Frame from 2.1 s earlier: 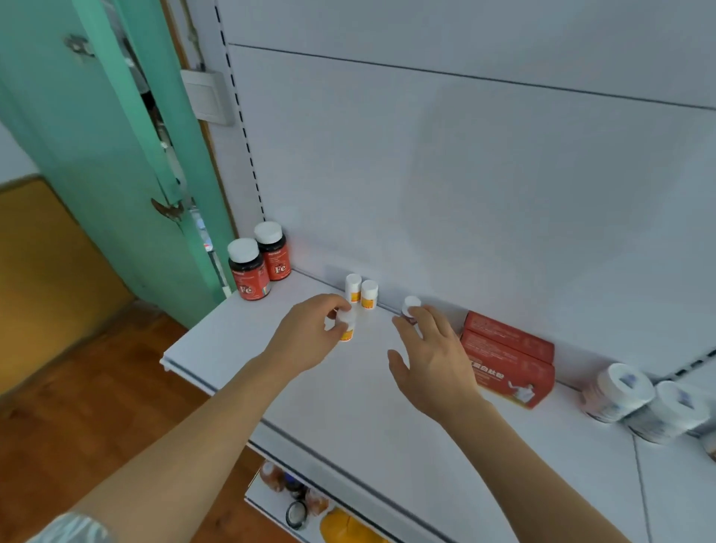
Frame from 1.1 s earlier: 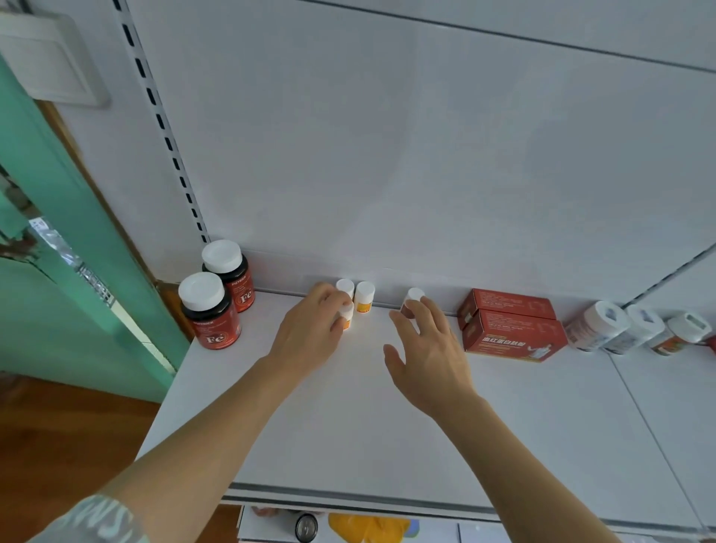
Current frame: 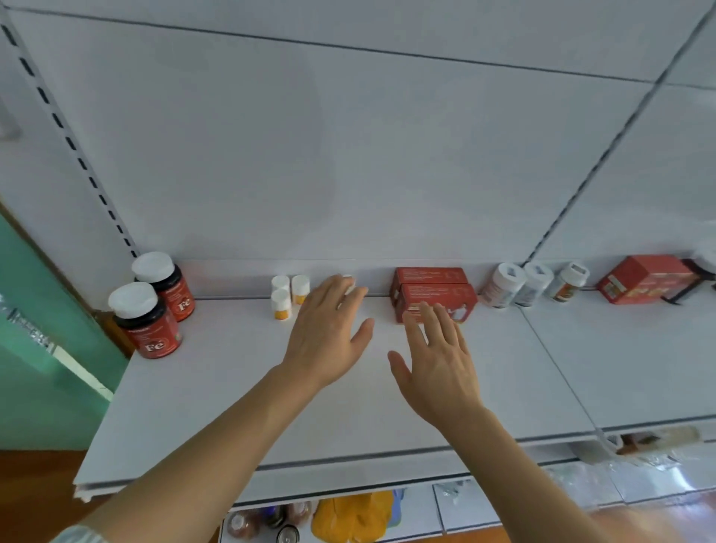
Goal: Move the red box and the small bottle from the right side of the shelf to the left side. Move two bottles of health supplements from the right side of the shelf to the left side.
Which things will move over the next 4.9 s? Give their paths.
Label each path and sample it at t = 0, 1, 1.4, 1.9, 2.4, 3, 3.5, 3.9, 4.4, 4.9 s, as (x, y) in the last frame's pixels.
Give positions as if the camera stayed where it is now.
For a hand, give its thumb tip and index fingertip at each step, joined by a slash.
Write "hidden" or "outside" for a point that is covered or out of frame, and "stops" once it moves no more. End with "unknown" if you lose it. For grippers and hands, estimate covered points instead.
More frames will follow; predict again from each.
left hand: (368, 318)/(360, 293) outside outside outside outside outside outside outside outside outside
right hand: (393, 351)/(413, 314) outside outside outside outside outside outside outside outside outside

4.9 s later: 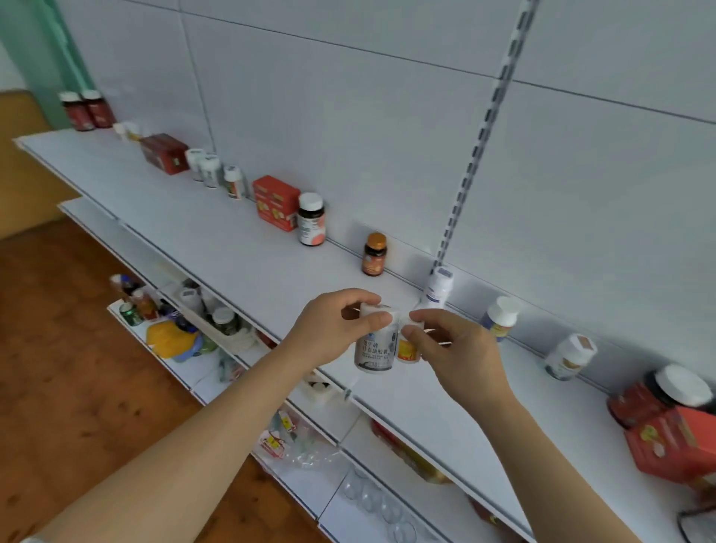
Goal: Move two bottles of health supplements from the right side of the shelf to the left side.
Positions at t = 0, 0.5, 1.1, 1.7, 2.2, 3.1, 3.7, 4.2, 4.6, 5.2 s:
white supplement bottle with black lettering: (377, 339) (216, 261) (160, 194) (172, 169) (185, 172) stops
small white bottle with yellow label: (409, 341) (238, 260) (177, 188) (180, 168) (177, 170) (143, 151) (79, 123) (117, 130) stops
left hand: (386, 312)/(383, 299) (215, 234)/(219, 224) (157, 172)/(162, 166) (168, 162)/(172, 150) (177, 167)/(184, 158) (133, 147)/(137, 140) (62, 119)/(71, 110) (88, 118)/(98, 111) (95, 121)/(107, 115) (101, 119)/(111, 113)
right hand: (410, 329)/(411, 321) (234, 249)/(240, 241) (174, 180)/(177, 175) (180, 166)/(183, 160) (178, 171)/(184, 167) (147, 153)/(150, 147) (82, 125)/(85, 120) (121, 134)/(123, 129) (128, 140)/(127, 132) (114, 136)/(125, 129)

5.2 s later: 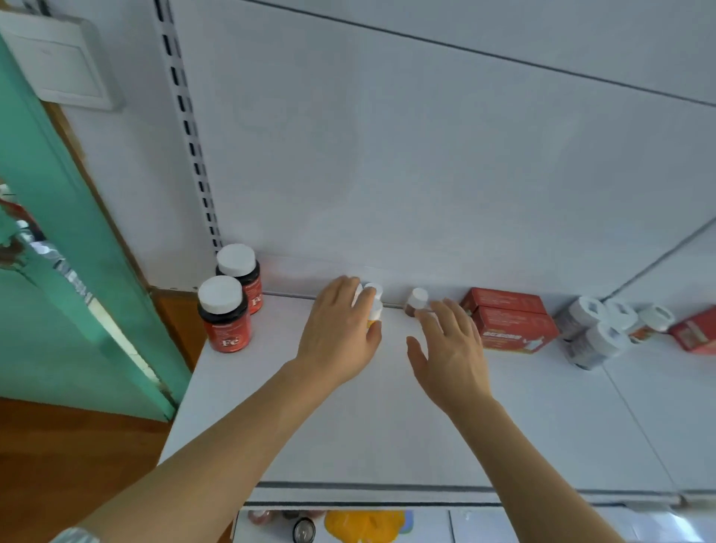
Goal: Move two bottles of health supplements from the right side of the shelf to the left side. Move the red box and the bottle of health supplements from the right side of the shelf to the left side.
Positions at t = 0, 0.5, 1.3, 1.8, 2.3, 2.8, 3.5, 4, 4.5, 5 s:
left hand: (373, 321)/(368, 294) (588, 389)/(575, 344) outside outside outside outside outside outside outside outside
right hand: (415, 341)/(424, 316) (621, 426)/(639, 393) outside outside outside outside outside outside outside outside

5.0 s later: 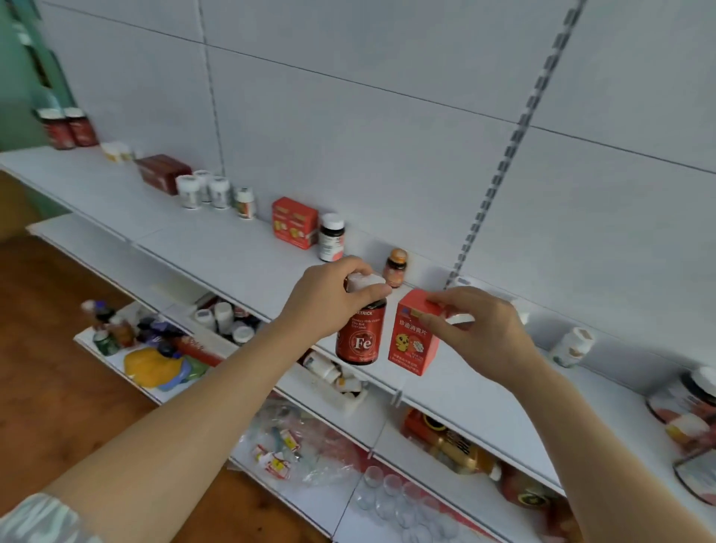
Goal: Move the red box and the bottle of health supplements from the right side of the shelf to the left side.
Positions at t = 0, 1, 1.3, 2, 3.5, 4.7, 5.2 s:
red Fe supplement bottle: (361, 325) (204, 221) (200, 213) (230, 206) (26, 157) (57, 110) (69, 119)
small red box with yellow cartoon: (416, 333) (254, 225) (259, 228) (275, 232) hidden hidden hidden
left hand: (387, 287)/(372, 273) (214, 192)/(209, 185) (210, 190)/(209, 184) (242, 189)/(241, 185) (35, 140)/(40, 134) (67, 106)/(75, 104) (82, 119)/(88, 115)
right hand: (424, 319)/(426, 300) (251, 216)/(256, 203) (251, 220)/(260, 209) (273, 232)/(279, 215) (62, 164)/(83, 150) (65, 138)/(82, 129) (79, 140)/(94, 130)

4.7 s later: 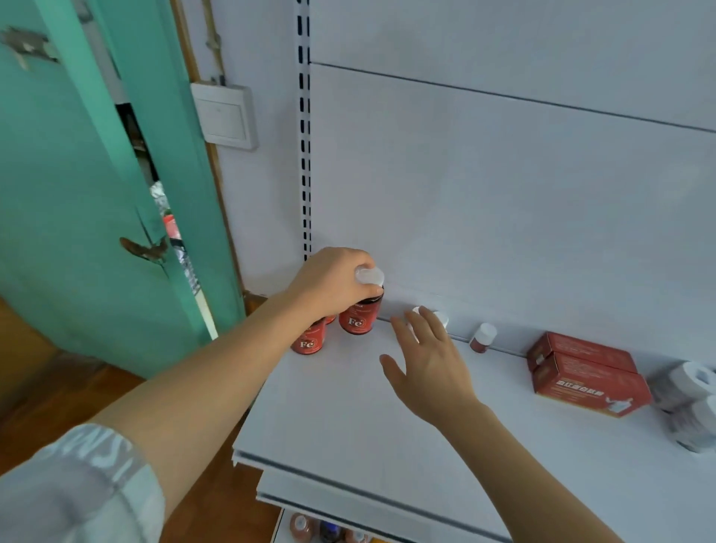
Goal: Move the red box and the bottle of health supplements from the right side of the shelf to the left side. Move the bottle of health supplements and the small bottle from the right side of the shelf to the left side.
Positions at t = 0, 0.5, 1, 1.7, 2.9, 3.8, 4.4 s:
left hand: (377, 287)/(368, 271) (376, 294)/(365, 276) (371, 292)/(366, 273) (450, 324)/(435, 300) outside unknown
right hand: (386, 356)/(399, 321) (388, 341)/(399, 309) (390, 343)/(400, 310) (456, 376)/(486, 344) outside unknown

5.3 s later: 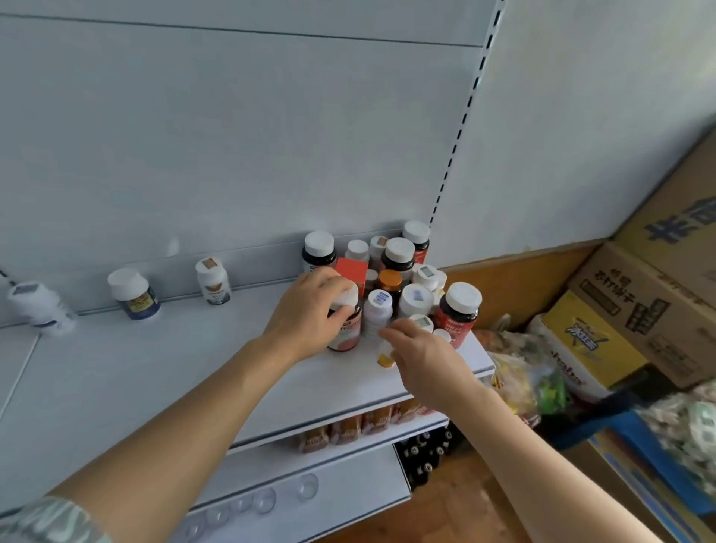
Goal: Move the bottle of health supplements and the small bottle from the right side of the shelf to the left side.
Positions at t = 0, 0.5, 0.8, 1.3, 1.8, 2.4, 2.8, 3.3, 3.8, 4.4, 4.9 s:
dark bottle with white and pink label: (345, 319) (277, 322) (228, 336) (125, 365) outside outside outside outside outside outside outside
small white bottle with yellow label: (387, 353) (327, 324) (277, 334) (178, 346) outside outside outside outside outside outside outside
left hand: (347, 308)/(348, 288) (273, 283)/(278, 267) (220, 296)/(218, 278) (101, 326)/(93, 310) outside outside outside outside outside outside outside
right hand: (402, 354)/(381, 332) (335, 315)/(319, 294) (285, 324)/(269, 302) (185, 334)/(161, 319) outside outside outside outside outside outside outside

